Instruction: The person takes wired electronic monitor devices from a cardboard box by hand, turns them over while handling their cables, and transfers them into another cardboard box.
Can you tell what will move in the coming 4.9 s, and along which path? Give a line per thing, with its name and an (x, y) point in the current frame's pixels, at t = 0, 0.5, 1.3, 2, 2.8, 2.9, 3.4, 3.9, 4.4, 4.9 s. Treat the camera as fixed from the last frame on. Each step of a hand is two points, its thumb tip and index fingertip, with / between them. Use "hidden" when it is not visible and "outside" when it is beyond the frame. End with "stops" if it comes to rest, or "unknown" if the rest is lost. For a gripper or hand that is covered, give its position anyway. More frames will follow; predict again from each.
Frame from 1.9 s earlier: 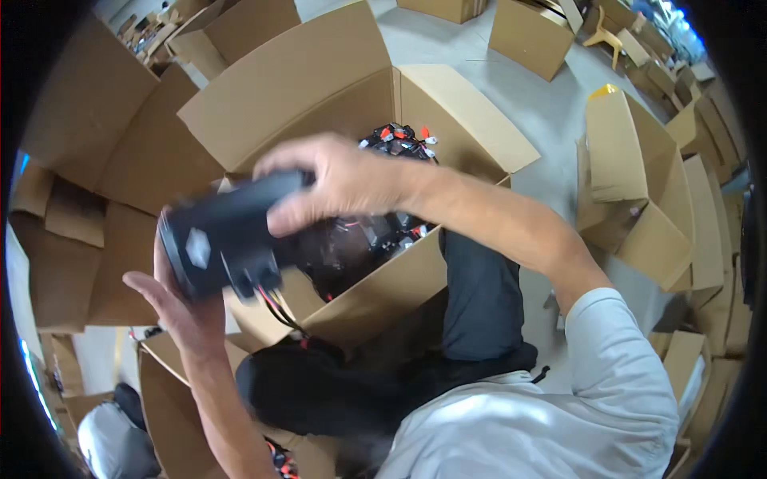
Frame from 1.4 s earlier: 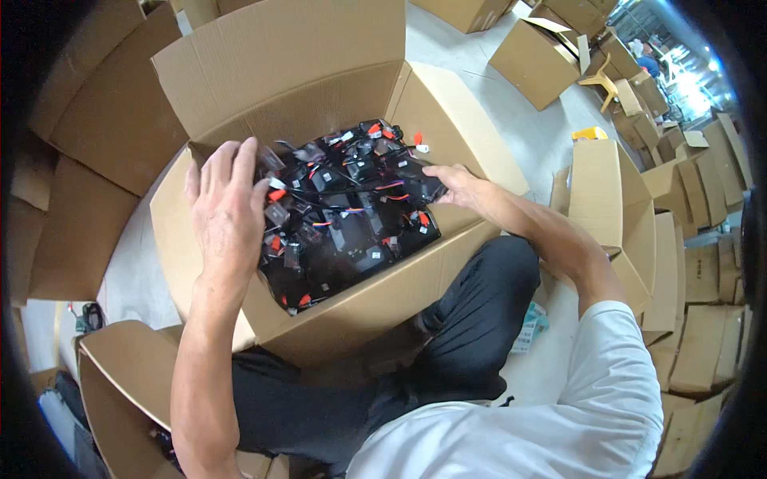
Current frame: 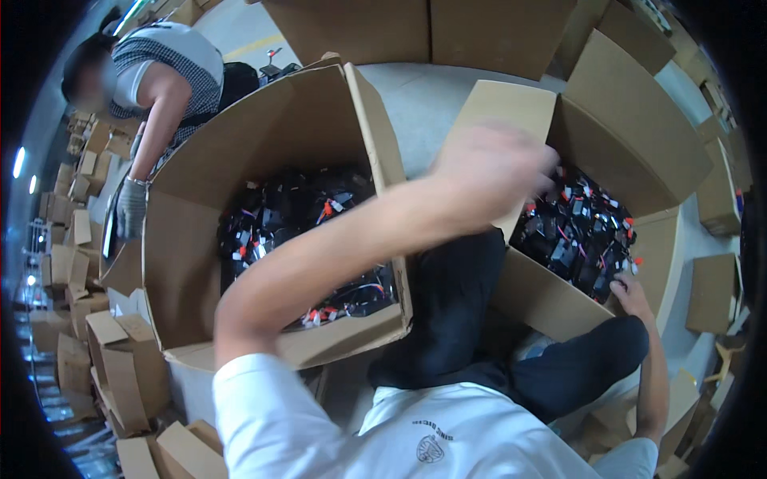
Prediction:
black wired monitor with white label: hidden hidden (380, 231) (637, 402) (606, 375) (609, 370) (605, 350) (698, 275) (659, 290) (661, 225)
black wired monitor with screen film: hidden hidden (418, 110) (611, 384) (541, 282) (549, 288) (131, 213) (635, 248) hidden hidden
left hand: (535, 185)/(540, 166) (336, 249)/(319, 221) (269, 85)/(261, 106) (675, 314)/(685, 290) (536, 308)/(543, 261) (545, 323)/(551, 277) unknown
right hand: (615, 289)/(618, 280) (636, 295)/(636, 292) (648, 246)/(641, 234) (623, 367)/(605, 307) (682, 250)/(628, 261) (687, 248)/(630, 258) (609, 265)/(594, 265) unknown

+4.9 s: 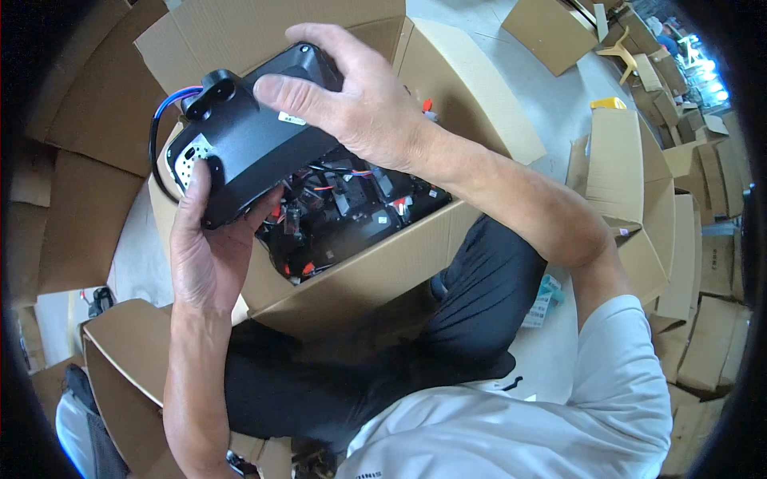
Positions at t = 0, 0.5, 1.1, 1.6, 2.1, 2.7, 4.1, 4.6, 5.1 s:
black wired monitor with white label: (252, 134) (205, 165) (156, 224) (291, 235) hidden hidden hidden hidden hidden
black wired monitor with white label: hidden hidden hidden hidden hidden hidden hidden (359, 215) (352, 114)
black wired monitor with screen film: hidden hidden hidden hidden hidden hidden hidden (324, 191) (327, 134)
left hand: (181, 168)/(216, 150) (164, 176)/(210, 155) (177, 169)/(237, 178) (178, 172)/(202, 175) (220, 175)/(215, 174) (142, 289)/(141, 278) unknown
right hand: (252, 114)/(291, 51) (249, 111)/(265, 83) (326, 168)/(274, 105) (298, 226)/(316, 207) (329, 231)/(321, 220) unknown

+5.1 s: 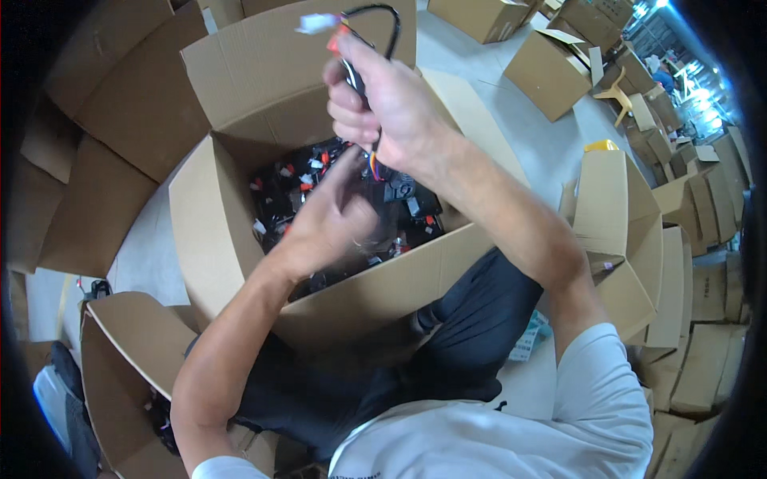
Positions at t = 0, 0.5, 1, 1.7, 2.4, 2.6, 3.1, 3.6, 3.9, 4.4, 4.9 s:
black wired monitor with white label: (393, 210) (346, 235) (361, 249) (366, 229) (333, 109) (303, 143) (323, 123) (302, 167) (273, 170) (319, 186) (326, 209)
black wired monitor with screen film: (369, 225) (376, 201) (322, 268) (275, 167) (277, 178) (273, 189) (322, 206) (268, 202) (278, 211) (300, 229) (327, 251)
left hand: (381, 209)/(353, 150) (295, 167)/(359, 181) (293, 174)/(345, 180) (255, 166)/(257, 165) (249, 179)/(256, 168) (249, 171)/(259, 162) (262, 192)/(278, 194) (250, 177)/(268, 177) (265, 186)/(256, 177) (269, 165)/(261, 157) (252, 164)/(282, 173)
right hand: (353, 36)/(328, 84) (334, 11)/(307, 52) outside/(263, 48) (368, 252)/(394, 220) (345, 112)/(336, 105) (313, 137)/(303, 135) (335, 119)/(317, 121) (314, 168)/(303, 181) (317, 159)/(339, 194) (352, 126)/(333, 135) (360, 215)/(327, 170)

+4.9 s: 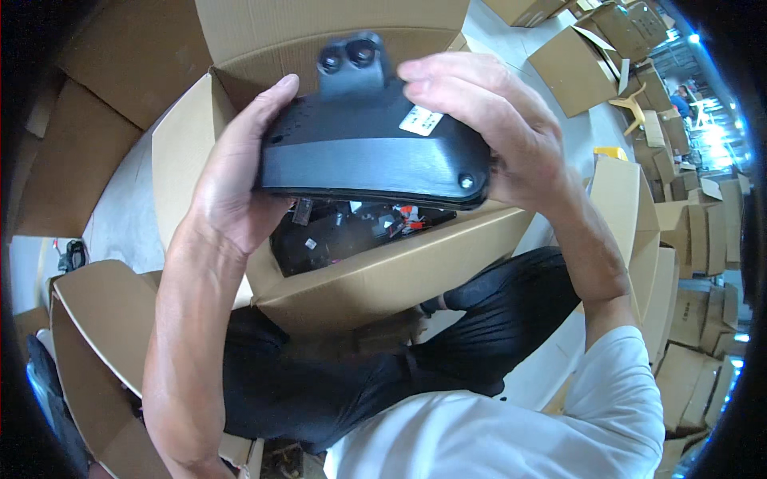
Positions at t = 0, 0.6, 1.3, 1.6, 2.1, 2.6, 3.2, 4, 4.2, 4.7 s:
black wired monitor with white label: (372, 144) (405, 209) (398, 221) (403, 210) (412, 190) (394, 212) (365, 210) (404, 209) (414, 211) (424, 184)
left hand: (279, 77)/(311, 97) (310, 97)/(318, 126) (336, 104)/(342, 126) (372, 90)/(358, 101) (407, 101)/(386, 106) (386, 72)/(376, 89) (369, 235)/(346, 227) (374, 196)/(358, 188) (391, 194)/(373, 188) (330, 273)/(319, 227)
right hand: (416, 159)/(406, 85) (416, 199)/(414, 191) (412, 226)/(428, 227) (418, 215)/(434, 216) (427, 206)/(441, 204) (409, 210)/(426, 210) (397, 204)/(388, 205) (422, 205)/(417, 208) (412, 222)/(413, 212) (459, 191)/(460, 180)

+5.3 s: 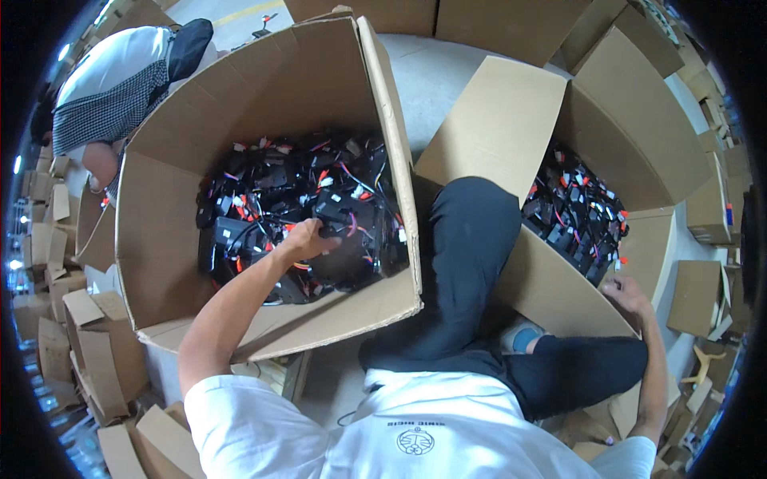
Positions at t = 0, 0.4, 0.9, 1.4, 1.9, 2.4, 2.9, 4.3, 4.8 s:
black wired monitor with speaker holes: (342, 257) (314, 267) (301, 287) (284, 259) hidden (740, 262) (692, 198) (695, 224) (703, 210)
black wired monitor with screen film: hidden hidden hidden hidden (696, 296) (741, 233) (731, 242) hidden hidden
left hand: (340, 245)/(320, 233) (289, 271)/(289, 251) (275, 312)/(265, 290) (264, 298)/(247, 271) unknown
right hand: (609, 291)/(611, 285) (612, 297)/(614, 296) (621, 311)/(623, 313) (610, 301)/(611, 301) (714, 253)/(692, 222) (744, 253)/(743, 234) (728, 265)/(726, 251) (721, 241)/(710, 227) (723, 243)/(713, 221)

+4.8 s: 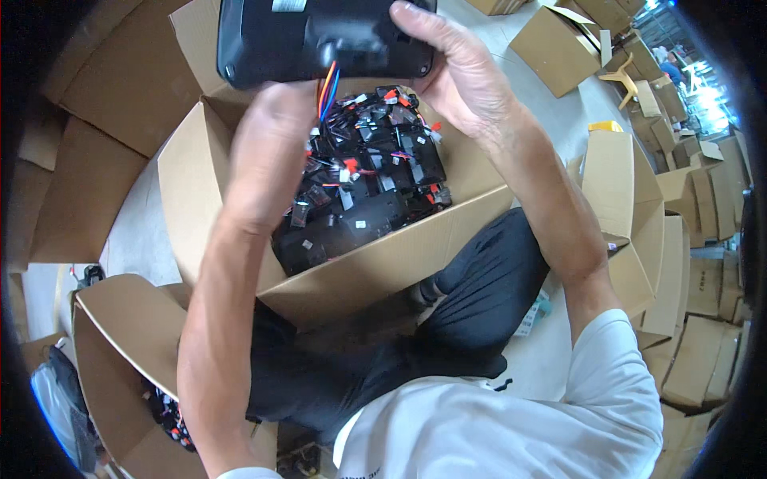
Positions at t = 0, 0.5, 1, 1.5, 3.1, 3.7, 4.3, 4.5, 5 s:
black wired monitor with speaker holes: (326, 36) (443, 160) (431, 187) hidden (441, 179) stops
black wired monitor with white label: hidden hidden hidden hidden hidden hidden (308, 8) (337, 44) (390, 105)
black wired monitor with screen film: hidden hidden hidden hidden hidden (39, 238) (443, 72) (420, 102) (426, 151)
left hand: (322, 95)/(347, 77) (320, 222)/(324, 194) (365, 209)/(366, 201) (350, 219)/(346, 212) (218, 363)/(226, 375) unknown
right hand: (408, 10)/(373, 12) (424, 153)/(424, 138) (417, 205)/(400, 191) (425, 201)/(418, 190) (345, 144)/(351, 133) (283, 94)/(245, 146) (439, 46)/(420, 55) (415, 77)/(401, 85) (414, 95)/(387, 113)

